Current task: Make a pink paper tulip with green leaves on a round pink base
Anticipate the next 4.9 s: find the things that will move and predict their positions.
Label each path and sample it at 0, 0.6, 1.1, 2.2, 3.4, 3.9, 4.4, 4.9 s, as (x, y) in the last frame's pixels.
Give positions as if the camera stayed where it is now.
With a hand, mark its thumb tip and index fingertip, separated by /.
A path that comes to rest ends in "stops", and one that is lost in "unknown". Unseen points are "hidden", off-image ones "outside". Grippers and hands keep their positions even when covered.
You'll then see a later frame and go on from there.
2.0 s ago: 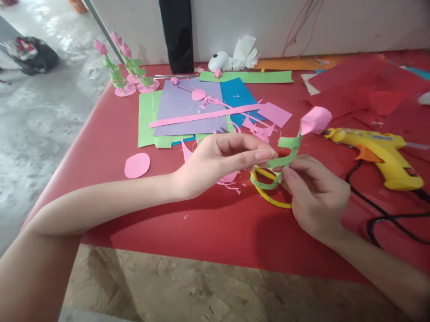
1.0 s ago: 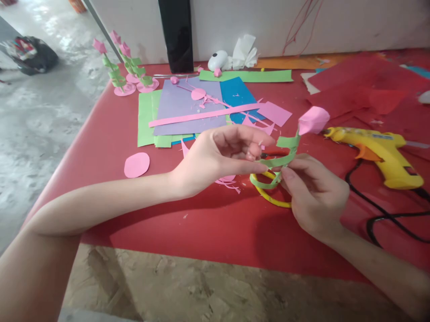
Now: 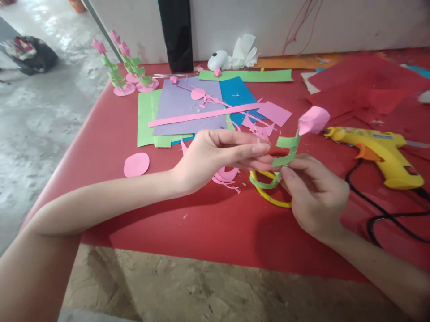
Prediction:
pink paper tulip with curled green leaves: (290, 152) (289, 152) (287, 152) (289, 150) (267, 145) stops
left hand: (268, 147)/(267, 147) (259, 148)/(256, 148) (217, 111)/(214, 108) (212, 107)/(218, 103) (266, 151)/(260, 157) (265, 154)/(259, 158) stops
right hand: (279, 169)/(275, 174) (280, 169)/(275, 174) (279, 168)/(275, 175) (279, 166)/(275, 174) (255, 164)/(254, 173) (255, 163)/(255, 173) (259, 161)/(258, 170) (257, 164)/(256, 173)

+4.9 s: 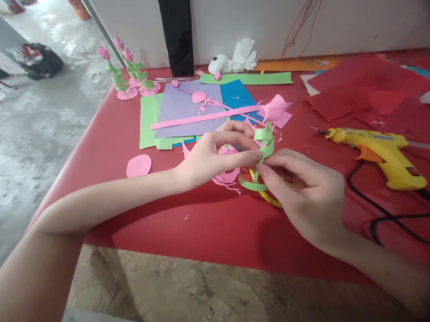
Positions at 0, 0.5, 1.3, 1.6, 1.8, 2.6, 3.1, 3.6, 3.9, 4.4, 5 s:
pink paper tulip with curled green leaves: (265, 146) (265, 147) (294, 121) (291, 126) (286, 129) (297, 126) (292, 130) (295, 129) (288, 128) (306, 123) (330, 116)
left hand: (264, 155)/(258, 161) (264, 158)/(259, 161) (242, 135)/(249, 131) (256, 148)/(257, 135) (262, 159)/(259, 138) (267, 157)/(256, 153) (277, 179)/(261, 170) (273, 158)/(252, 161) (267, 158)/(252, 158) (254, 136)/(246, 135) (262, 152)/(266, 143)
right hand: (258, 165)/(256, 175) (257, 166)/(257, 176) (275, 146)/(268, 150) (272, 147)/(266, 152) (269, 149)/(264, 151) (274, 149)/(275, 145) (272, 152)/(269, 155) (274, 150)/(270, 155) (273, 150)/(268, 155) (271, 150)/(268, 154) (280, 149)/(279, 153)

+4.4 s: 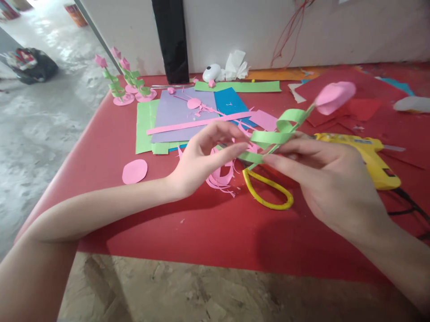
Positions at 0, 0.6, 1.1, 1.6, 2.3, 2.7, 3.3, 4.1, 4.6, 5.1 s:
pink paper tulip with curled green leaves: (289, 131) (307, 125) (293, 130) (273, 140) (277, 137) (311, 123) (312, 128) (299, 128) (289, 131) (280, 134)
left hand: (243, 142)/(237, 141) (251, 156)/(254, 148) (245, 150)/(245, 150) (242, 149)/(243, 148) (243, 147)/(239, 146) (233, 141)/(232, 138) (257, 165)/(255, 148) (259, 165)/(254, 152) (255, 163)/(248, 155) (250, 160)/(239, 156)
right hand: (259, 154)/(257, 158) (267, 153)/(267, 157) (263, 153)/(266, 153) (259, 152)/(260, 154) (262, 149)/(266, 149) (269, 147)/(269, 149) (262, 156)/(260, 159) (261, 153)/(255, 154) (257, 154)/(253, 159) (252, 158)/(247, 159)

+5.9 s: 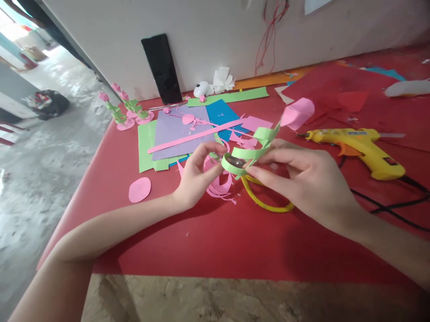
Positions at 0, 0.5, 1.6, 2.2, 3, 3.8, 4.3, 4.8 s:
pink paper tulip with curled green leaves: (265, 142) (262, 151) (266, 139) (257, 127) (266, 136) (268, 144) (260, 138) (267, 145)
left hand: (226, 162)/(222, 154) (245, 178)/(237, 170) (243, 168)/(233, 175) (236, 159)/(225, 165) (238, 165)/(233, 174) (244, 174)/(239, 171) (241, 164)/(234, 172) (244, 169)/(237, 174)
right hand: (247, 167)/(245, 171) (240, 176)/(237, 181) (247, 164)/(242, 164) (254, 160)/(248, 158) (247, 165)/(244, 165) (247, 169)/(249, 172) (247, 168)/(243, 167) (245, 166)/(243, 170)

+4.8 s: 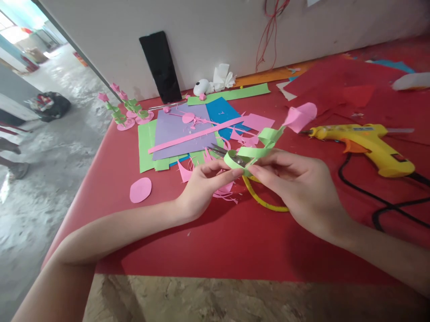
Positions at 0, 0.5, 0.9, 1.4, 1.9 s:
pink paper tulip with curled green leaves: (269, 143) (271, 139) (269, 141) (265, 142) (250, 151)
left hand: (246, 168)/(238, 174) (251, 177)/(248, 166) (250, 179)/(243, 178) (249, 173)/(243, 180) (243, 175)/(240, 186)

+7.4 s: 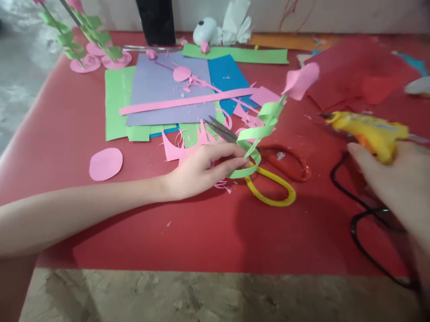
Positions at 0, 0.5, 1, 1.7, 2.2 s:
pink paper tulip with curled green leaves: (267, 123) (264, 126) (279, 119) stops
left hand: (249, 159)/(244, 171) (249, 160)/(244, 170) (251, 155)/(245, 158) (256, 174)/(244, 167) (251, 159)/(234, 159)
right hand: (342, 149)/(362, 153) (279, 147)/(273, 148) (261, 142)/(262, 140) (257, 143)/(258, 141) (258, 146)/(262, 145)

